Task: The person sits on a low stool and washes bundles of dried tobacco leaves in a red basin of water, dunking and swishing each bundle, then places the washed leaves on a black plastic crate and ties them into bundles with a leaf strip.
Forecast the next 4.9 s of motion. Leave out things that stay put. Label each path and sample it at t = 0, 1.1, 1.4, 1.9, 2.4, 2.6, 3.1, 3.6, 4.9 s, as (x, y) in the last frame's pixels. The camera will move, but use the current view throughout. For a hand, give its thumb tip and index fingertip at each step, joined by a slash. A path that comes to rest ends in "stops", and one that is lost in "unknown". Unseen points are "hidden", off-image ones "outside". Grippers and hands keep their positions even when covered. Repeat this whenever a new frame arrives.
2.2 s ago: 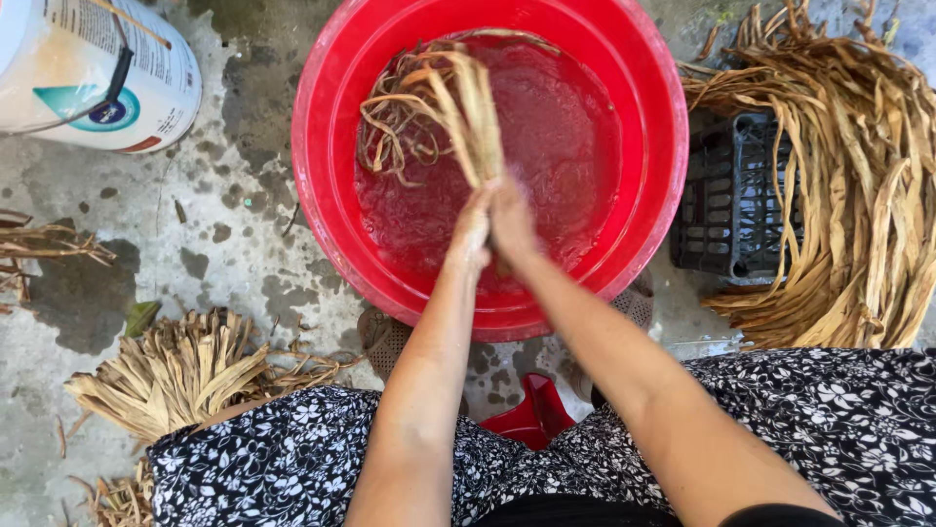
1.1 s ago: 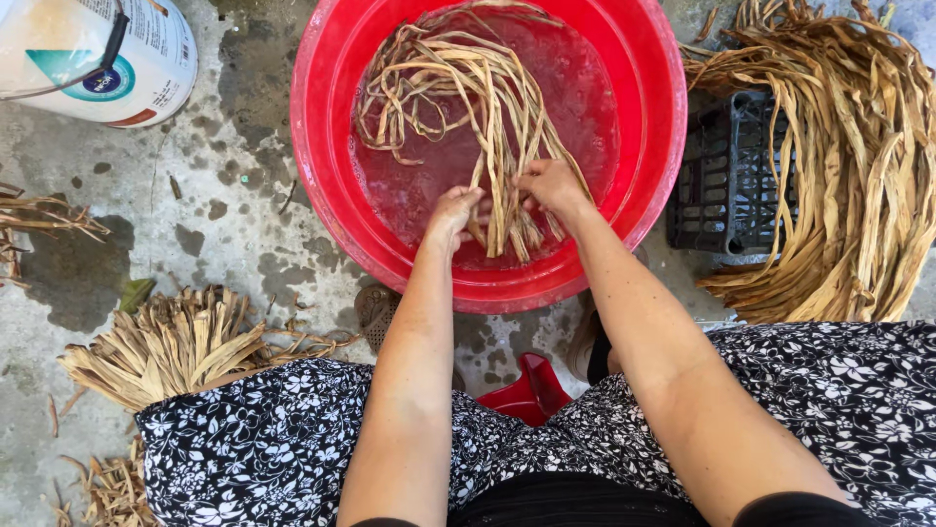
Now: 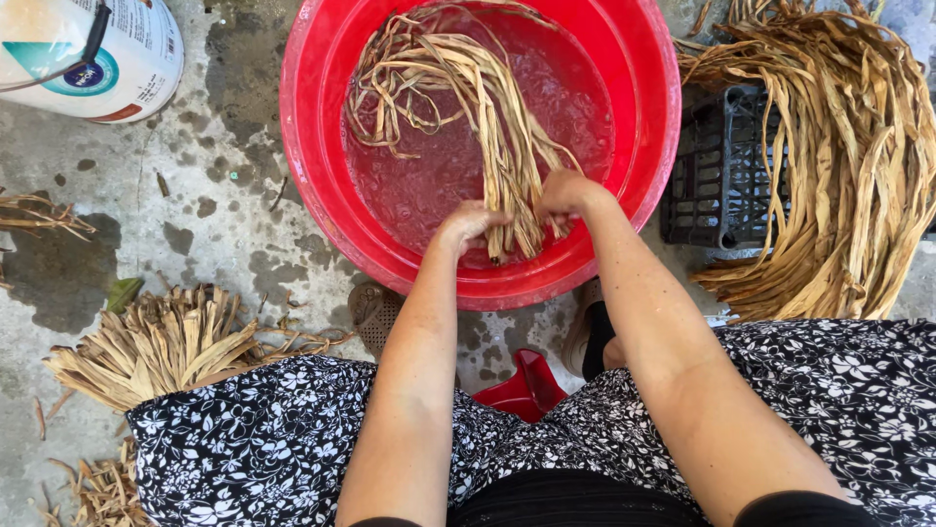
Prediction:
small bunch of dried leaves: (475, 88) (463, 75) (478, 60) (478, 105) outside outside outside (460, 141) outside
left hand: (517, 212)/(516, 205) (529, 222)/(533, 208) (502, 172)/(483, 150) (461, 160)/(450, 144) (492, 4)/outside outside (289, 24)/outside (386, 81)/(362, 19) (372, 105)/(352, 52)
right hand: (534, 217)/(541, 218) (474, 187)/(472, 203) (535, 125)/(534, 149) (525, 191)/(495, 179) outside outside outside (469, 228)/(440, 203) outside

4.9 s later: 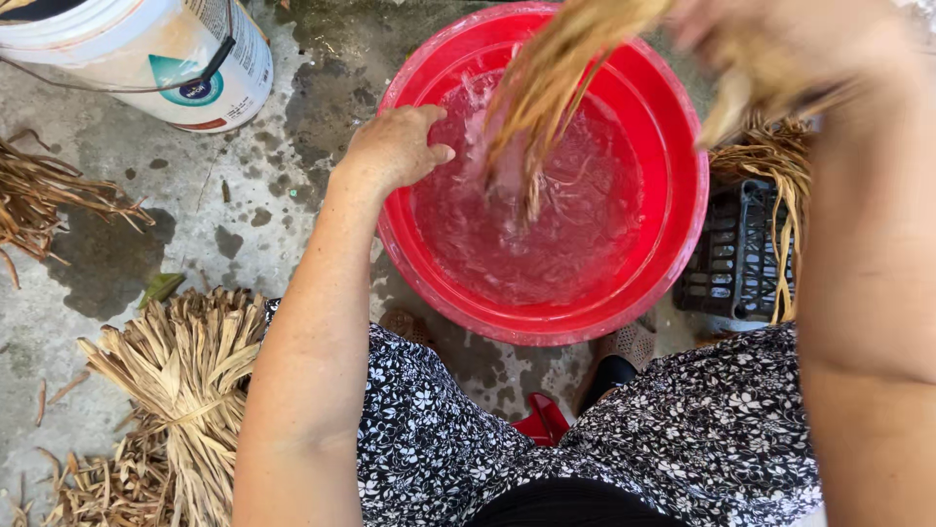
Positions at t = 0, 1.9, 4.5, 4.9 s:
small bunch of dried leaves: (600, 29) (510, 52) outside (866, 315)
right hand: (718, 69)/(678, 16) (782, 18)/outside outside (837, 427)/(886, 402)

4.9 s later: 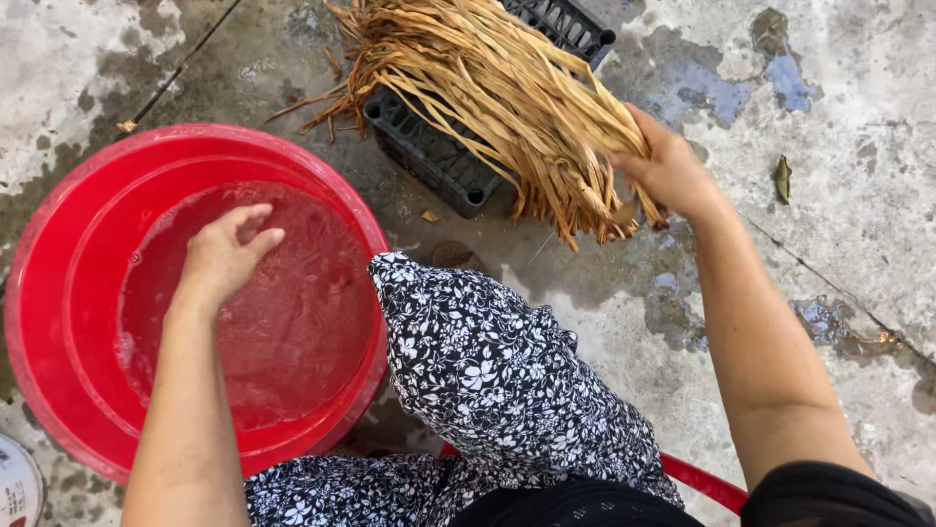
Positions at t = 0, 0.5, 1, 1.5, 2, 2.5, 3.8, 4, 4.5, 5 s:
red plastic basin: (205, 305) (205, 305) (227, 280) (226, 272) (179, 271) (133, 270) (133, 283) stops
left hand: (280, 236)/(265, 207) (210, 340)/(177, 315) (217, 421)/(204, 436) (221, 419)/(196, 446) (118, 404)/(73, 429) (61, 380)/outside unknown
right hand: (612, 166)/(617, 111) (620, 153)/(650, 95) (376, 185)/(375, 129) (378, 189)/(368, 168) (361, 232)/(360, 206) (310, 238)/(312, 214) (600, 11)/outside (620, 56)/(618, 53) (577, 139)/(587, 133) (591, 113)/(590, 117)

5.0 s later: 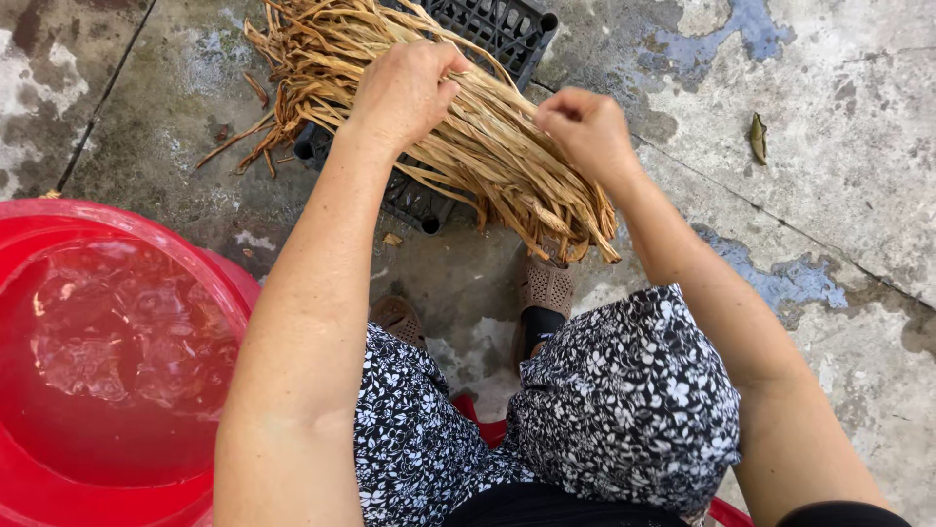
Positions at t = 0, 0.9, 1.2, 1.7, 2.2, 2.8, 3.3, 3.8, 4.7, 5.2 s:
large bundle of dried leaves: (461, 124) (461, 124) (461, 124) (461, 124) (461, 122) (449, 127) (483, 109) (484, 119) (456, 97) (417, 84)
long dried leaf strip: hidden (809, 77) (646, 120) (592, 103) (599, 109) (594, 114) (640, 80) (640, 82) (566, 85) (536, 102)
left hand: (454, 85)/(458, 68) (433, 193)/(415, 190) (469, 212)/(468, 215) (486, 198)/(494, 190) (479, 178)/(498, 181) (490, 198)/(486, 199) (542, 175)/(528, 162) (537, 179)/(540, 173) (474, 189)/(467, 191) (537, 92)/(524, 103)
right hand: (541, 116)/(540, 119) outside (591, 88)/(592, 82) (525, 116)/(513, 122) (521, 143)/(508, 159) (507, 148)/(502, 139) (551, 123)/(544, 132) (550, 135)/(540, 134) (584, 60)/(582, 64) (541, 126)/(519, 92)

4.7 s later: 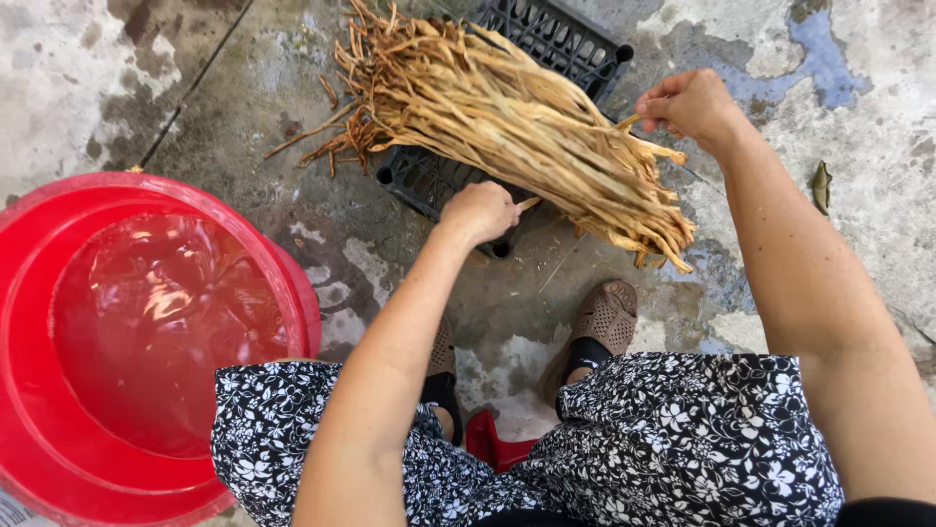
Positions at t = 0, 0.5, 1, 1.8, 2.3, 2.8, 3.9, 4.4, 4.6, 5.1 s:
large bundle of dried leaves: (512, 129) (478, 115) (489, 115) (495, 105) (474, 64) (447, 12) (465, 167) stops
long dried leaf strip: (622, 127) (591, 143) (632, 121) (622, 62) hidden hidden (577, 99) (573, 110) stops
dried leaf strip: hidden hidden hidden hidden hidden hidden (419, 73) (419, 73) (427, 82) (393, 85)
left hand: (519, 217)/(511, 218) (594, 135)/(578, 143) (598, 164)/(599, 122) (610, 114)/(605, 110) unknown
right hand: (641, 105)/(640, 109) (593, 166)/(575, 132) (622, 143)/(610, 149) (633, 115)/(639, 89) unknown

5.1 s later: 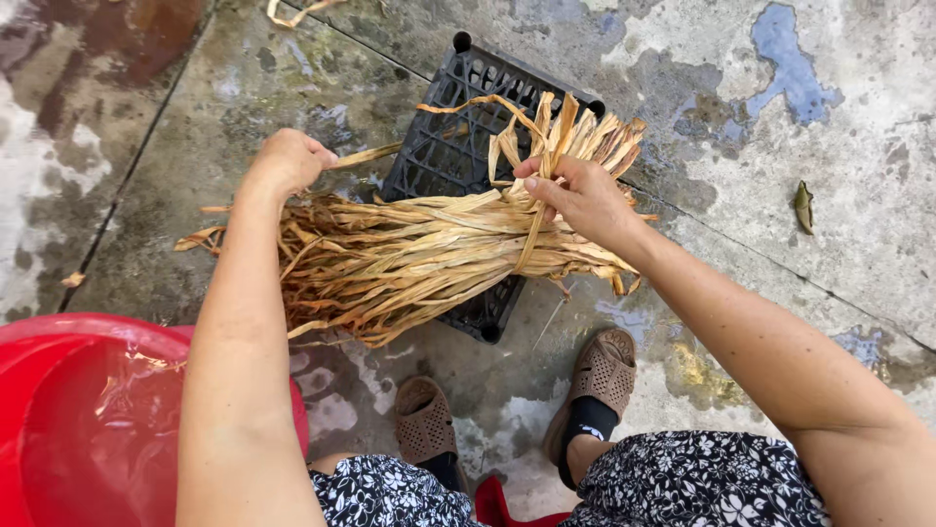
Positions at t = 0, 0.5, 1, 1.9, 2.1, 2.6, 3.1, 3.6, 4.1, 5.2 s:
large bundle of dried leaves: (446, 242) (432, 225) stops
long dried leaf strip: (550, 176) (554, 172) (573, 188) (574, 182) (568, 185) (593, 129) (572, 128) hidden hidden hidden
dried leaf strip: (351, 158) (88, 30) (462, 255) (380, 99) (258, 269) outside (133, 467) outside (187, 415) (122, 448)
left hand: (334, 156)/(329, 154) (57, 15)/(77, 29) (410, 294)/(398, 284) (345, 112)/(355, 121) unknown
right hand: (530, 184)/(524, 175) (554, 146)/(559, 127) (605, 117)/(609, 91) (610, 123)/(624, 72) (597, 122)/(611, 69) (586, 95)/(620, 37) (560, 113)/(589, 34) (243, 407)/(139, 390) (316, 272)/(344, 239) (417, 193)/(399, 169)

